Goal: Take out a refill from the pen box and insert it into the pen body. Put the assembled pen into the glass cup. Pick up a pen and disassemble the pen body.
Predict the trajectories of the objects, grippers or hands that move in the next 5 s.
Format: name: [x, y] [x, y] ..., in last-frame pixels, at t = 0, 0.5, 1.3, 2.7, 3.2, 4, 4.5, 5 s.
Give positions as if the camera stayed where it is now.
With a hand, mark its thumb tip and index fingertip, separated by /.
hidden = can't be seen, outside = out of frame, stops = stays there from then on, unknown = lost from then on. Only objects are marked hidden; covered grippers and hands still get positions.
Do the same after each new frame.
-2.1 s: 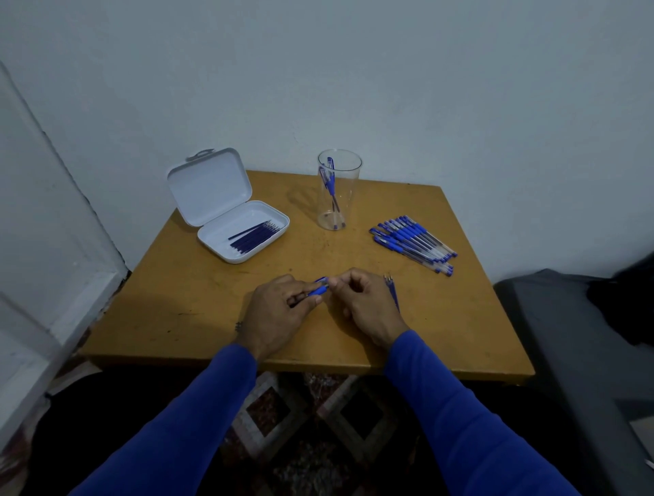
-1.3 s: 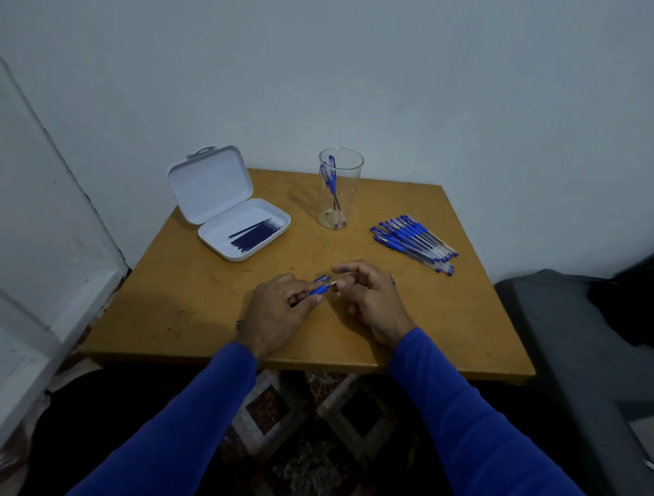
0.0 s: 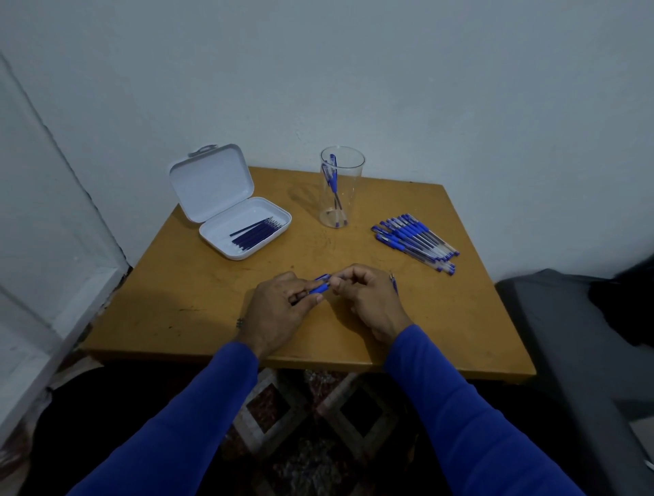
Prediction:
blue ballpoint pen: [313, 291] [304, 282] [293, 286] [304, 279] [355, 154] [343, 187] [337, 185] [337, 185]
clear and blue pen cap: [322, 277] [322, 277] [324, 266] [325, 264] [368, 117] hidden hidden hidden
left hand: [319, 292]/[320, 274] [309, 284]/[309, 267] [298, 290]/[298, 273] [310, 285]/[303, 276] [338, 255]/[330, 233] [345, 250]/[338, 234] [344, 251]/[339, 236] [376, 253]/[372, 239]
right hand: [333, 278]/[330, 281] [342, 259]/[335, 259] [326, 272]/[323, 262] [319, 267]/[322, 254] [366, 135]/[364, 116] [346, 158]/[345, 164] [360, 146]/[356, 149] [411, 235]/[407, 234]

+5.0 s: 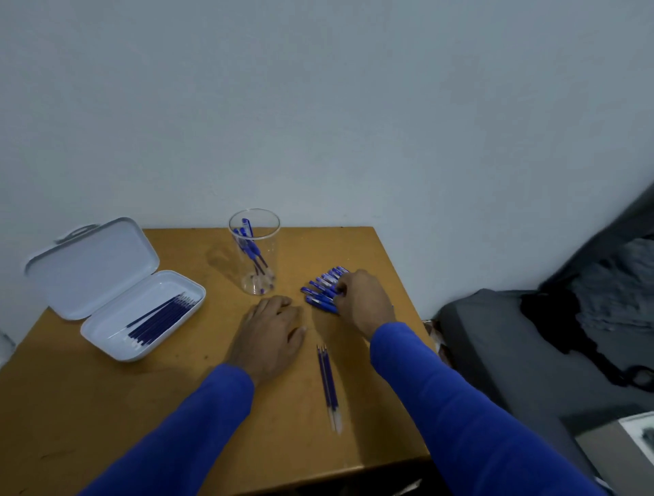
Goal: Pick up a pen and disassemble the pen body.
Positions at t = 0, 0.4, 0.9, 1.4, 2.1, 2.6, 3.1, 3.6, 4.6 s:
blue ballpoint pen: hidden hidden [329, 295] [261, 339] [221, 393] [226, 394] [228, 397] [226, 399] [220, 395]
clear and blue pen cap: hidden hidden [308, 284] [251, 315] [219, 405] [229, 409] [235, 412] [237, 408] hidden
left hand: [305, 323]/[301, 304] [305, 323]/[301, 305] [306, 322]/[302, 304] [242, 338]/[250, 322] [221, 396]/[228, 374] [229, 398]/[236, 382] [228, 402]/[237, 390] [228, 402]/[240, 387] [228, 398]/[231, 369]
right hand: [341, 295]/[337, 294] [341, 304]/[343, 301] [335, 299]/[338, 296] [251, 341]/[265, 295] [230, 378]/[238, 360] [238, 382]/[239, 373] [244, 386]/[243, 378] [246, 383]/[244, 375] [248, 355]/[253, 378]

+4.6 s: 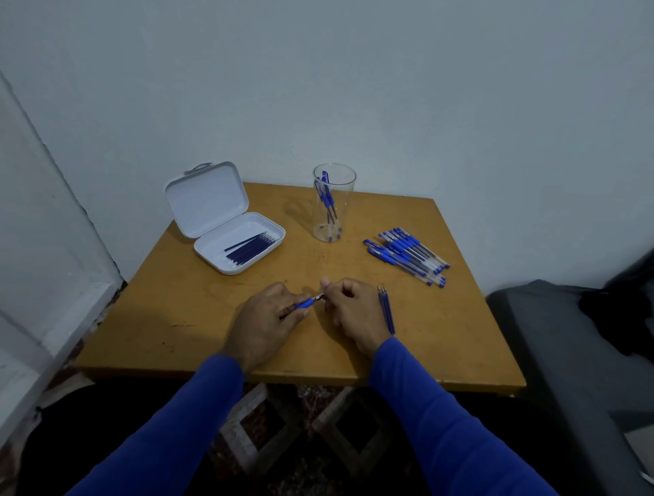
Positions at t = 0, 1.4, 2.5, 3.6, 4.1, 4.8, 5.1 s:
blue ink refill: hidden hidden hidden [313, 284] [320, 283] [334, 282] [348, 290]
left hand: [307, 308]/[309, 288] [307, 310]/[308, 295] [306, 308]/[306, 293] [297, 300]/[295, 288] [299, 300]/[298, 290] stops
right hand: [326, 276]/[326, 298] [326, 306]/[320, 287] [330, 292]/[325, 290] [320, 287]/[316, 277] [326, 277]/[322, 280] [338, 275]/[332, 276] [373, 266]/[366, 267]

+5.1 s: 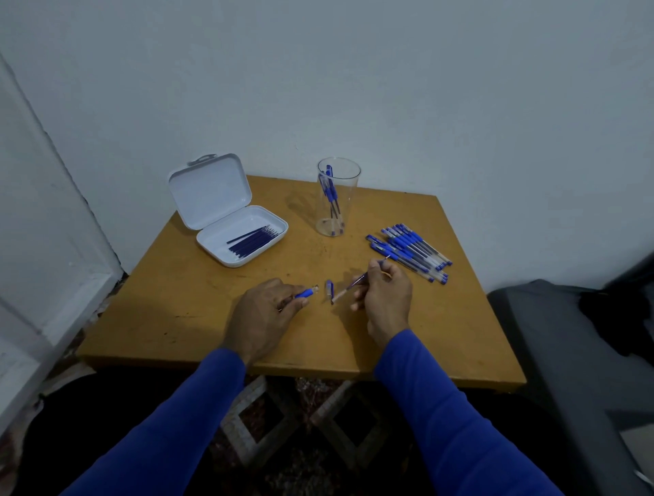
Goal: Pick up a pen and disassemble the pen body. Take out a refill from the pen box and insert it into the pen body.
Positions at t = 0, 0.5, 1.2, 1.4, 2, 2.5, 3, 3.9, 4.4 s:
blue ballpoint pen: [298, 296] [300, 295] [300, 295] [300, 295] [300, 295] [257, 268] [200, 254] [197, 253] [263, 273]
blue ink refill: [350, 285] [384, 299] [378, 292] [380, 291] [381, 289] [375, 293] stops
blue ink refill: [246, 234] [246, 234] [246, 234] [246, 234] [246, 234] [246, 234] hidden hidden [294, 226]
left hand: [305, 296]/[305, 280] [304, 296]/[304, 282] [304, 296]/[304, 282] [304, 295]/[304, 281] [305, 295]/[305, 282] [264, 269]/[262, 257] [204, 252]/[201, 245] [203, 253]/[199, 245] [269, 274]/[268, 264]
right hand: [376, 261]/[369, 262] [389, 290]/[395, 286] [373, 291]/[387, 280] [377, 289]/[387, 281] [382, 284]/[386, 281] [295, 258]/[295, 253] [243, 235]/[236, 235] [233, 226]/[220, 223] [290, 252]/[291, 253]

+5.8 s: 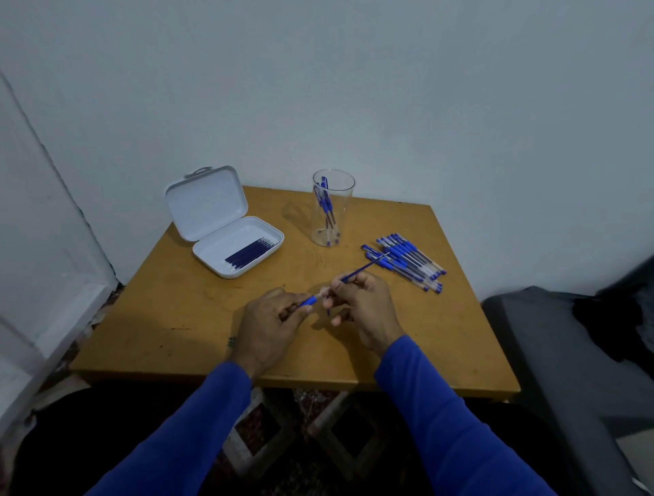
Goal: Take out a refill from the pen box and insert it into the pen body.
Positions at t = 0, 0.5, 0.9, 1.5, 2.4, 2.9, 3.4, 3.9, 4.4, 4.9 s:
blue ink refill: [355, 273] [351, 276] [336, 282] [318, 288] [322, 295] hidden hidden hidden hidden hidden
right hand: [335, 281]/[334, 281] [331, 285]/[330, 285] [339, 268]/[335, 282] [315, 290]/[314, 287] [333, 291]/[326, 287] [322, 290]/[321, 297] [325, 291]/[323, 298] [323, 288]/[322, 302] [321, 286]/[320, 301] [322, 292]/[318, 297]

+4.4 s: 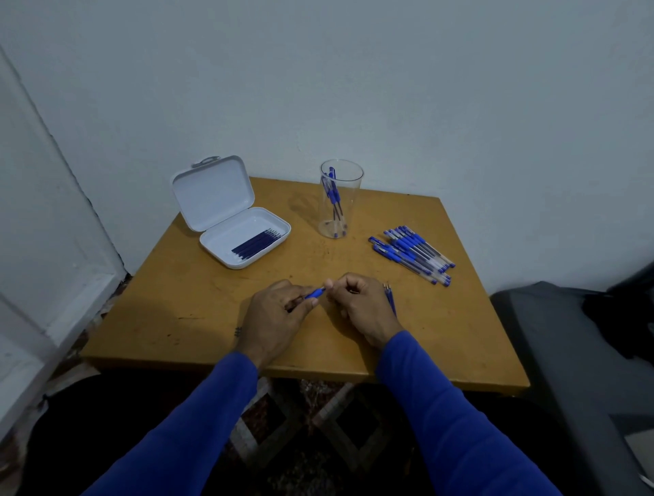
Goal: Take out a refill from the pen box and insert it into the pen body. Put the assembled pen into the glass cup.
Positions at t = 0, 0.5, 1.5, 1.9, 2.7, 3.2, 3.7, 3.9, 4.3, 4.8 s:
blue ballpoint pen: [310, 296] [310, 297] [308, 296] [310, 296] [312, 296] [311, 294] [349, 224] [364, 171] [358, 151] [343, 195]
clear and blue pen cap: hidden hidden [354, 272] [344, 278] [333, 285] [332, 282] [372, 199] [392, 140] [370, 124] hidden
left hand: [314, 298]/[314, 283] [315, 300]/[316, 287] [313, 297]/[312, 283] [315, 297]/[314, 284] [314, 298]/[314, 286] [313, 296]/[312, 283] [329, 268]/[323, 254] [337, 259]/[329, 248] stops
right hand: [329, 277]/[327, 293] [329, 284]/[325, 288] [352, 272]/[350, 265] [341, 277]/[341, 274] [332, 284]/[334, 280] [325, 284]/[331, 273] [362, 206]/[364, 194] [382, 155]/[384, 138] [366, 141]/[361, 123] [346, 166]/[345, 170]

